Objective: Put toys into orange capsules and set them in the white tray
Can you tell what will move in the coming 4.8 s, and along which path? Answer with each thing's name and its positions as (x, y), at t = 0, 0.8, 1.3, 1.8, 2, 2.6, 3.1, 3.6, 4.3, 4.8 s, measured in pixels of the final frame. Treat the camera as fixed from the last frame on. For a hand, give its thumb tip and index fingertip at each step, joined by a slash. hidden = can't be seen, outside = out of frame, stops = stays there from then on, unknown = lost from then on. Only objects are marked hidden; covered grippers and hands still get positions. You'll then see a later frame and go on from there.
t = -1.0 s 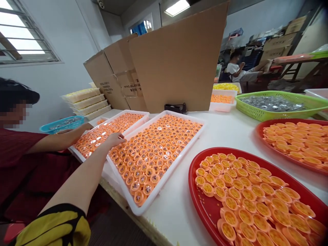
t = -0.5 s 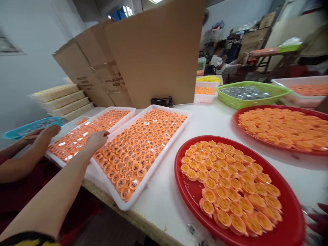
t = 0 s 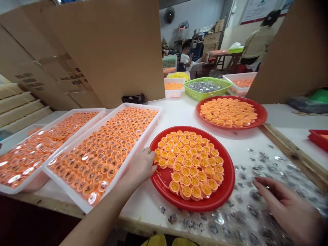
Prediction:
orange capsule with yellow insert: (163, 163) (161, 169) (157, 167) (162, 170) (166, 171) (158, 167) (156, 167) (172, 174) (173, 176) (167, 174)
clear printed plastic lid: hidden hidden hidden hidden (254, 185) (233, 176) (200, 173) (175, 167) (173, 175) (167, 173)
left hand: (154, 165)/(156, 158) (161, 171)/(161, 168) (158, 171)/(160, 164) (166, 174)/(166, 166) (168, 176)/(169, 168) (158, 171)/(161, 164) (157, 171)/(158, 163) (174, 182)/(173, 172) (174, 183)/(181, 171) (167, 171)/(171, 166)

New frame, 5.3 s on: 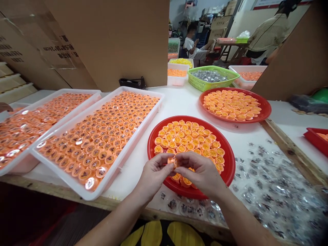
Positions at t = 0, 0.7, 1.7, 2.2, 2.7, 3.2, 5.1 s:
orange capsule with yellow insert: (172, 162) (173, 165) (174, 162) (172, 160) (174, 161) (173, 160) (50, 124)
clear printed plastic lid: (173, 161) (175, 164) (176, 162) (175, 161) (176, 161) (174, 160) (49, 123)
left hand: (176, 163)/(175, 156) (175, 164)/(176, 158) (176, 164)/(174, 157) (175, 164)/(172, 156) (176, 165)/(174, 158) (175, 164)/(174, 156) (61, 121)/(56, 122)

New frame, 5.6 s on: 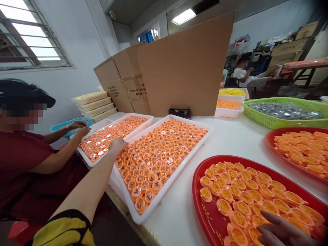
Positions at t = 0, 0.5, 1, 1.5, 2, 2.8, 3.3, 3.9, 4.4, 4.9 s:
orange capsule with yellow insert: (206, 194) (206, 194) (206, 194) (206, 198) (213, 195) (230, 211) (234, 218) (250, 232) (246, 230) (248, 236)
clear printed plastic lid: hidden hidden hidden hidden hidden outside (238, 216) (255, 232) (250, 231) (253, 237)
left hand: (127, 143)/(123, 144) (128, 143)/(128, 142) (209, 201)/(203, 192) (210, 200)/(205, 190) (215, 201)/(216, 193) (234, 221)/(234, 208) (236, 231)/(238, 222) outside/(256, 228) (249, 229)/(246, 215) (250, 238)/(245, 225)

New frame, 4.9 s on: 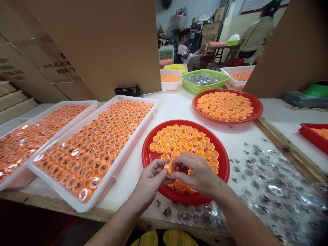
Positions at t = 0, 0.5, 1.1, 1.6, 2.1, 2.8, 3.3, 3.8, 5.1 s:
orange capsule with yellow insert: (170, 168) (170, 167) (168, 167) (167, 165) (165, 167) (104, 152) hidden hidden hidden
orange capsule with yellow insert: (165, 158) (165, 158) (165, 158) (165, 158) (165, 158) (165, 158) (165, 158) (163, 162) (156, 157)
clear printed plastic lid: (172, 167) (172, 167) (170, 166) (167, 162) (166, 165) (104, 152) hidden hidden hidden
left hand: (169, 169)/(170, 162) (171, 168)/(169, 162) (173, 173)/(171, 160) (169, 172)/(169, 162) (163, 169)/(165, 164) (110, 159)/(115, 155) (152, 163)/(157, 155) (164, 165)/(164, 160) (158, 161)/(160, 155)
right hand: (174, 172)/(173, 169) (173, 170)/(169, 165) (174, 168)/(171, 167) (171, 170)/(168, 165) (170, 172)/(167, 164) (180, 159)/(179, 149) (191, 153)/(188, 144) (256, 177)/(253, 177) (186, 166)/(183, 152)

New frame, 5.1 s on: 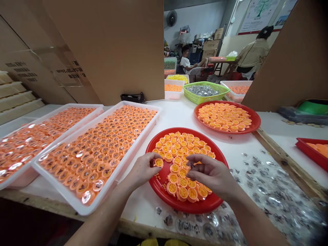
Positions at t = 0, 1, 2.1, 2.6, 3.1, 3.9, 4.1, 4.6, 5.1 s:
orange capsule with yellow insert: (159, 163) (169, 166) (166, 165) (168, 167) (114, 142) (120, 148) hidden hidden hidden
orange capsule with yellow insert: (156, 152) (156, 152) (156, 152) (156, 152) (156, 152) (156, 152) (156, 152) (153, 150) (161, 164)
clear printed plastic lid: (190, 164) (170, 165) (166, 164) (168, 164) (114, 141) (120, 148) hidden hidden hidden
left hand: (160, 167)/(163, 161) (170, 168)/(172, 160) (171, 168)/(171, 160) (171, 172)/(171, 164) (121, 146)/(120, 142) (128, 150)/(129, 147) (156, 156)/(158, 150) (155, 152)/(153, 149) (164, 168)/(165, 161)
right hand: (188, 172)/(186, 159) (173, 168)/(169, 162) (172, 170)/(169, 161) (173, 170)/(172, 167) (178, 167)/(176, 157) (189, 158)/(187, 149) (199, 155)/(196, 148) (254, 183)/(252, 183) (244, 190)/(246, 194)

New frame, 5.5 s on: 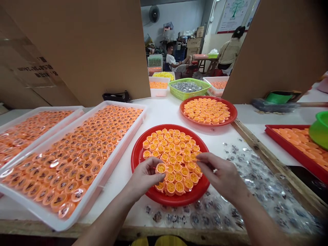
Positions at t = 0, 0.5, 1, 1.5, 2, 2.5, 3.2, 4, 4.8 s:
orange capsule with yellow insert: (161, 168) (149, 163) (155, 160) (157, 161) (156, 163) (158, 163) (157, 164) (155, 162) (70, 145)
clear printed plastic lid: (195, 160) (157, 154) (156, 160) (156, 161) (157, 163) (158, 163) (159, 164) (155, 161) (76, 145)
left hand: (166, 174)/(162, 166) (159, 167)/(156, 159) (161, 167)/(160, 154) (154, 161)/(157, 155) (157, 168)/(156, 160) (155, 163)/(157, 157) (160, 164)/(159, 160) (157, 165)/(157, 158) (83, 144)/(85, 142)
right hand: (200, 163)/(196, 160) (164, 156)/(158, 156) (160, 164)/(154, 156) (160, 165)/(158, 156) (158, 165)/(155, 157) (162, 166)/(159, 162) (162, 167)/(159, 164) (160, 165)/(160, 164) (166, 160)/(164, 150)

